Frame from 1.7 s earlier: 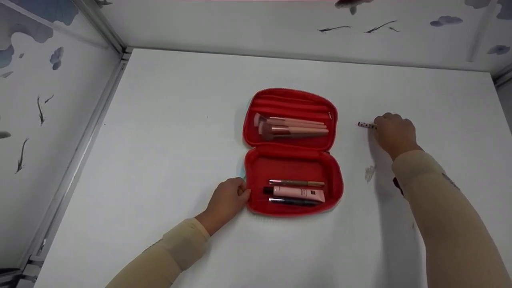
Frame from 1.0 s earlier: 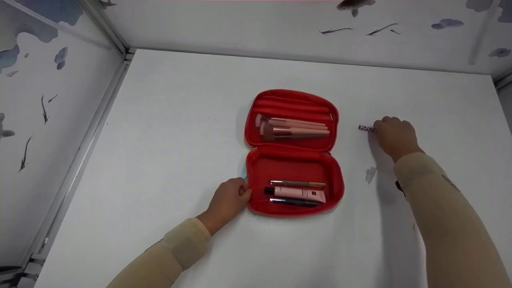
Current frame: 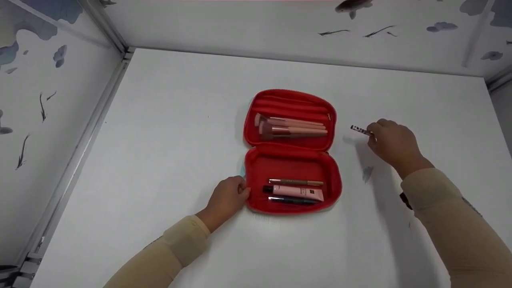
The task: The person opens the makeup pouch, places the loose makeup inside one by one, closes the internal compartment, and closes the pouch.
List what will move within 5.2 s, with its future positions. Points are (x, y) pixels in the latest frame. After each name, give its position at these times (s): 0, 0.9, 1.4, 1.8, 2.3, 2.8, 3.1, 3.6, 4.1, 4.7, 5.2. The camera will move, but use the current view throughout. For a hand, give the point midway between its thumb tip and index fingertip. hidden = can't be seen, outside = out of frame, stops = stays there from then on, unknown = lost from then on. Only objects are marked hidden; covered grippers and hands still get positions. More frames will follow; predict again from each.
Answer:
patterned makeup pencil with dark cap: (373, 134) (328, 159) (306, 172) (297, 171) (293, 172) (293, 175) stops
left hand: (253, 192) (252, 191) (253, 191) (253, 192) (253, 192) (251, 192) (252, 192) (252, 192) (253, 191) (251, 187) (250, 167)
right hand: (371, 138) (324, 161) (304, 177) (297, 178) (292, 178) (292, 181) (292, 180) (291, 181) (293, 182) (311, 167) (333, 157)

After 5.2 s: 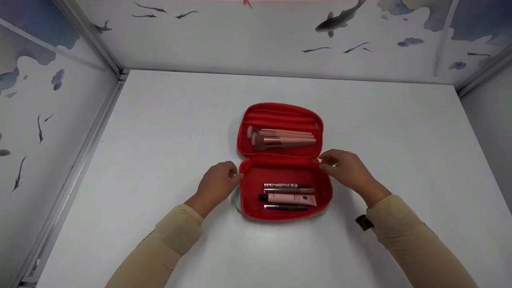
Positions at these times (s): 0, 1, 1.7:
left hand: (245, 177) (279, 145) (292, 134)
right hand: (323, 163) (324, 151) (319, 150)

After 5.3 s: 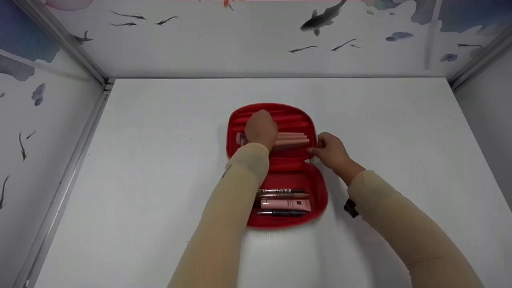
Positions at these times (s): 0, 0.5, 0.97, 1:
left hand: (275, 124) (264, 124) (244, 125) (243, 124)

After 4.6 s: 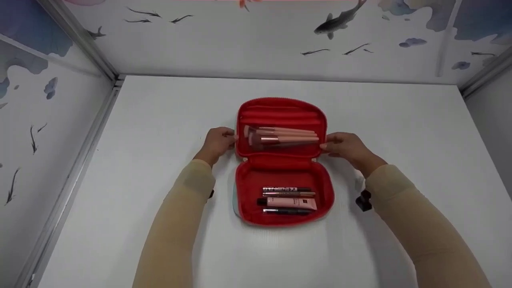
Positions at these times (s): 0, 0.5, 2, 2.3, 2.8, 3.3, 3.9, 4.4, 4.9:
light blue makeup pouch with red lining: (283, 162) (284, 161) (284, 183) (283, 184) stops
left hand: (242, 137) (240, 133) (238, 168) (238, 172) (241, 182) (240, 184) (238, 173) (253, 158) (268, 154)
right hand: (322, 144) (326, 144) (331, 169) (331, 172) (328, 176) (328, 179) (332, 174) (335, 169) (327, 167)

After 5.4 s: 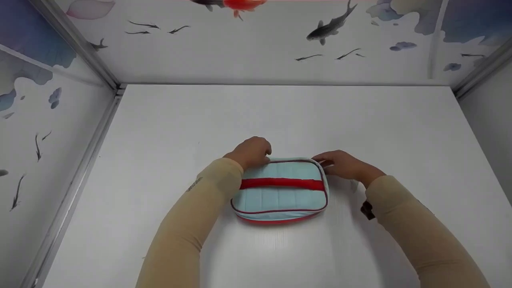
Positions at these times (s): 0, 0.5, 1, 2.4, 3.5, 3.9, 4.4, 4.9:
light blue makeup pouch with red lining: (280, 190) (280, 190) (281, 190) (280, 190) (268, 185) (272, 192) stops
left hand: (273, 158) (279, 160) (279, 161) (279, 163) (257, 160) (255, 174) stops
right hand: (319, 167) (316, 164) (316, 163) (316, 163) (323, 173) (321, 156) (319, 163) (320, 179)

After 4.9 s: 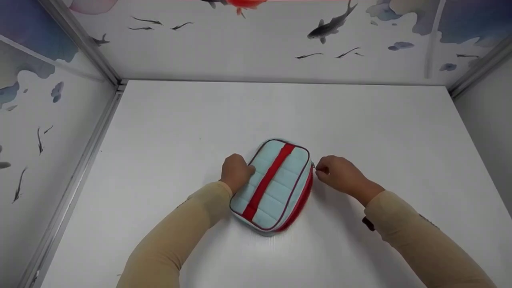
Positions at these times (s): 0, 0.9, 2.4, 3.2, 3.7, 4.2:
light blue makeup pouch with red lining: (271, 186) (273, 174) (274, 177) (278, 185) (276, 175) (277, 175)
left hand: (253, 170) (249, 175) (274, 132) (256, 147) (244, 150) (240, 159)
right hand: (320, 174) (312, 155) (300, 149) (304, 156) (325, 163) (329, 162)

